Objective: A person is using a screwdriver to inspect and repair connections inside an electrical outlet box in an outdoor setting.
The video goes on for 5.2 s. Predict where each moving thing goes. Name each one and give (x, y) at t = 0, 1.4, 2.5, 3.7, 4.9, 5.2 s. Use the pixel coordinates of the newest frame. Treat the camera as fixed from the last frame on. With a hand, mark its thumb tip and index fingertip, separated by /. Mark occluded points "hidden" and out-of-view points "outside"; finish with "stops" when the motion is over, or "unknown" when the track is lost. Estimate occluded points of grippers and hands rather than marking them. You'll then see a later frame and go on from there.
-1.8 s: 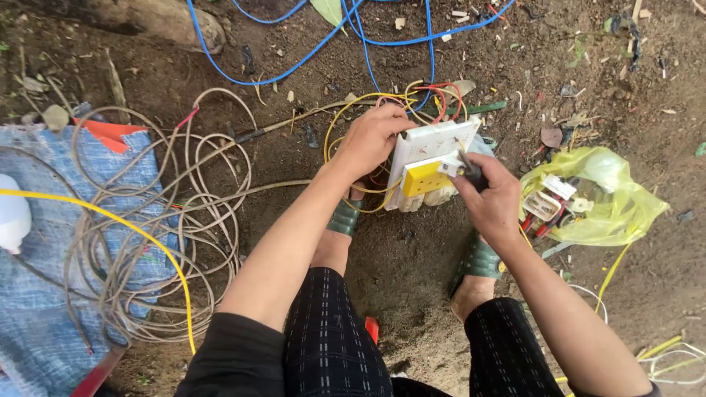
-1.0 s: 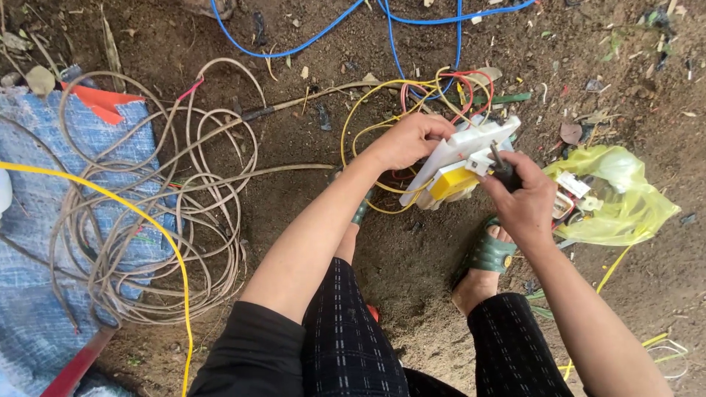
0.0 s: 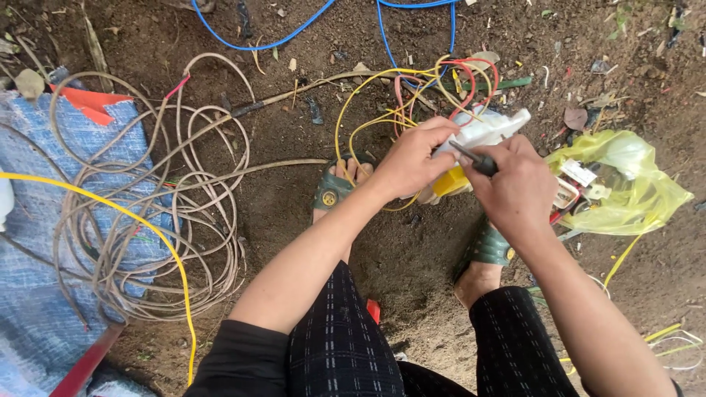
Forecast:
white outlet box with yellow socket and wires: (469, 150) (469, 148) (482, 155) (488, 153) stops
black-handled screwdriver: (479, 161) (522, 173) (501, 200) (542, 184) (547, 182) (555, 190)
small white socket module: (468, 158) (493, 155) (497, 164) (506, 166) stops
left hand: (455, 154)/(466, 140) (484, 163)/(480, 169) (488, 166)/(479, 182) (497, 171)/(498, 186) (504, 172)/(488, 176) (511, 171)/(497, 177)
right hand: (467, 164)/(475, 155) (489, 177)/(492, 176) (503, 172)/(508, 184) (512, 182)/(520, 187) (504, 186)/(504, 195) (515, 187)/(509, 196)

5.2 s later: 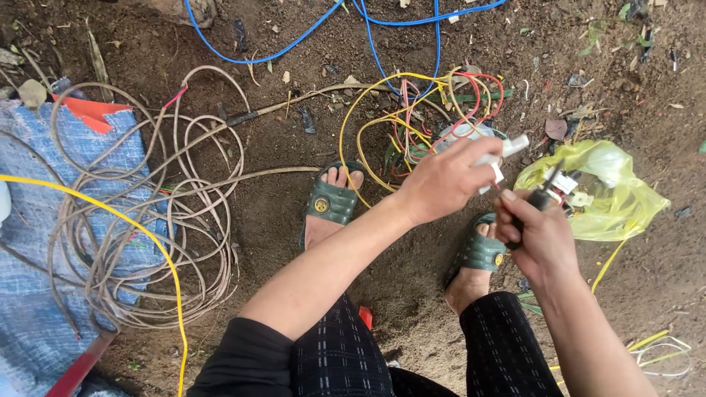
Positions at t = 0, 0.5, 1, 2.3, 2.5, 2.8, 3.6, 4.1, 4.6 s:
black-handled screwdriver: (541, 195) (510, 191) (535, 183) (531, 203) (513, 190) (510, 189) (497, 204) (533, 189) (496, 210)
small white socket module: (491, 174) (492, 158) (497, 160) (491, 161) (492, 162) (493, 162) stops
left hand: (498, 176)/(485, 182) (491, 167)/(492, 165) (490, 165)/(490, 167) (483, 162)/(483, 166) (488, 167)/(489, 170) (490, 168)/(485, 170) (490, 173)/(487, 171) (494, 174)/(490, 175) (497, 177)/(495, 178)
right hand: (503, 192)/(498, 201) (470, 185)/(489, 178) (500, 176)/(501, 175) (499, 187)/(506, 179) (489, 176)/(494, 164) (494, 175)/(498, 180) (502, 173)/(505, 179) (496, 186)/(494, 194) (501, 185)/(505, 186)

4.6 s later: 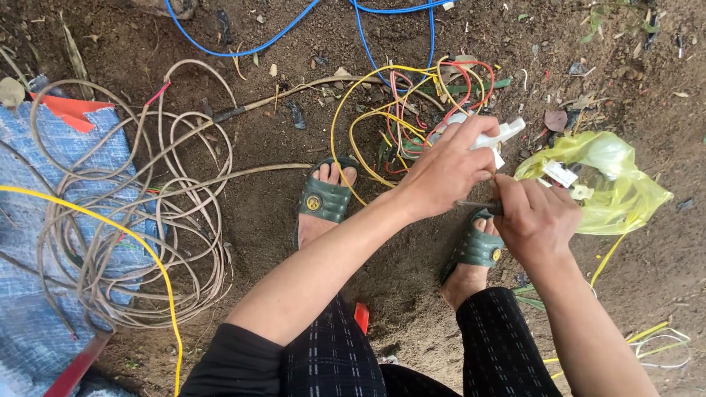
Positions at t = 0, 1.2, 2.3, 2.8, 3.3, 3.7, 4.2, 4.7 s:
black-handled screwdriver: (492, 206) (515, 202) (515, 181) (528, 182) (526, 183) stops
left hand: (492, 173)/(490, 174) (489, 171)/(487, 173) (485, 164)/(486, 169) (481, 169)/(476, 170) stops
right hand: (497, 181)/(501, 181) (487, 186)/(503, 176) (482, 170)/(489, 173) (495, 177)/(499, 178) stops

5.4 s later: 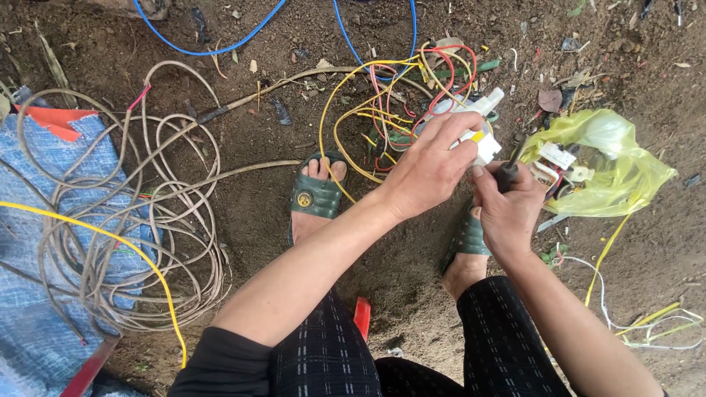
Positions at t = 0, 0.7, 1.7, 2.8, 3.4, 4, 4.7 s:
white outlet box with yellow socket and wires: (460, 131) (443, 131) (439, 133) (443, 137) (449, 140) (453, 141) (455, 142)
black-handled screwdriver: (507, 171) (464, 154) (478, 133) (468, 159) (459, 153) (461, 155) (456, 158)
small white socket module: (485, 148) (453, 138) (446, 136) (446, 143) (446, 149) stops
left hand: (475, 152)/(464, 159) (442, 138)/(440, 141) (432, 136)/(432, 135) (430, 140)/(435, 140) (443, 144)/(440, 149) (454, 158)/(444, 155) (447, 155)/(443, 159)
right hand: (478, 168)/(483, 172) (443, 159)/(447, 157) (454, 133)/(463, 122) (450, 163)/(460, 136) (446, 158)/(455, 138) (448, 161)/(457, 146) (445, 162)/(451, 151)

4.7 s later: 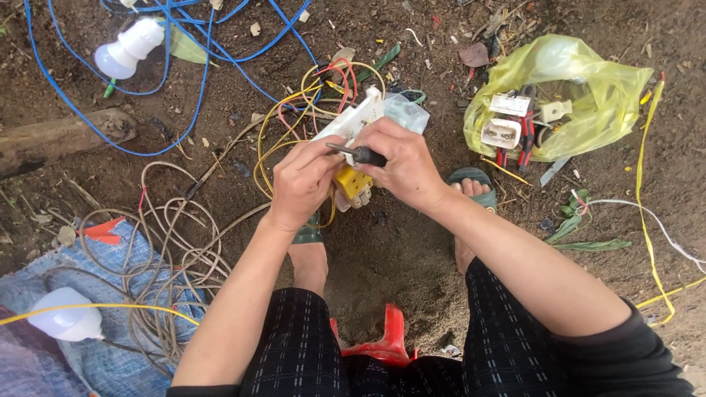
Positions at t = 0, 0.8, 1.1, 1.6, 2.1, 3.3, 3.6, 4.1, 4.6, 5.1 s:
white outlet box with yellow socket and wires: (351, 141) (351, 142) (354, 139) (355, 144) (356, 143) (366, 139) stops
black-handled screwdriver: (362, 154) (358, 155) (379, 153) (383, 128) (373, 131) (413, 174) (405, 173) stops
small white socket module: (350, 153) (351, 156) (357, 152) (362, 149) (358, 150) (376, 144) stops
left hand: (343, 157)/(344, 161) (344, 153)/(345, 164) (346, 156)/(343, 165) (348, 156)/(345, 164) (347, 158)/(341, 166) (361, 155)/(353, 165) stops
right hand: (355, 161)/(352, 150) (356, 162)/(355, 150) (373, 164)/(367, 145) (371, 141)/(377, 135) (369, 142)/(373, 143) (424, 189)/(422, 167) (416, 186)/(415, 166) (414, 180)/(413, 170) (416, 183)/(420, 171) (420, 193)/(413, 170)

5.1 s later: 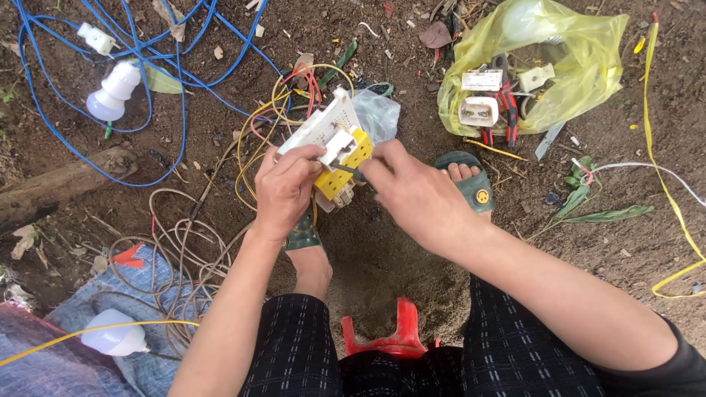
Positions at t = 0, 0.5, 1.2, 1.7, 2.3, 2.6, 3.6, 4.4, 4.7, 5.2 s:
white outlet box with yellow socket and wires: (329, 143) (329, 142) (330, 144) (332, 143) (339, 141) (340, 143) (345, 142) (350, 143) (355, 143) (333, 143)
black-handled screwdriver: (359, 172) (360, 172) (363, 175) (363, 177) (367, 177) (377, 176) (386, 179) (393, 183) (397, 201) (387, 194)
small white socket module: (338, 148) (340, 146) (343, 149) (346, 149) (353, 148) (355, 149) (359, 150) (366, 156) (372, 157) (345, 152)
left hand: (323, 163)/(319, 171) (325, 162)/(321, 171) (328, 165)/(325, 176) (331, 169)/(323, 155) (342, 170)/(333, 154) (343, 171)/(337, 155) (350, 170)/(344, 159) (357, 171)/(356, 168) (359, 175)/(359, 172) (344, 179)/(331, 152)
right hand: (381, 192)/(370, 170) (380, 182)/(378, 173) (380, 180)/(390, 182) (378, 189)/(376, 179) (382, 189)/(386, 175) (384, 185)/(395, 181) (391, 190)/(394, 184) (398, 187)/(397, 177) (402, 196)/(387, 195) (390, 217)/(386, 183)

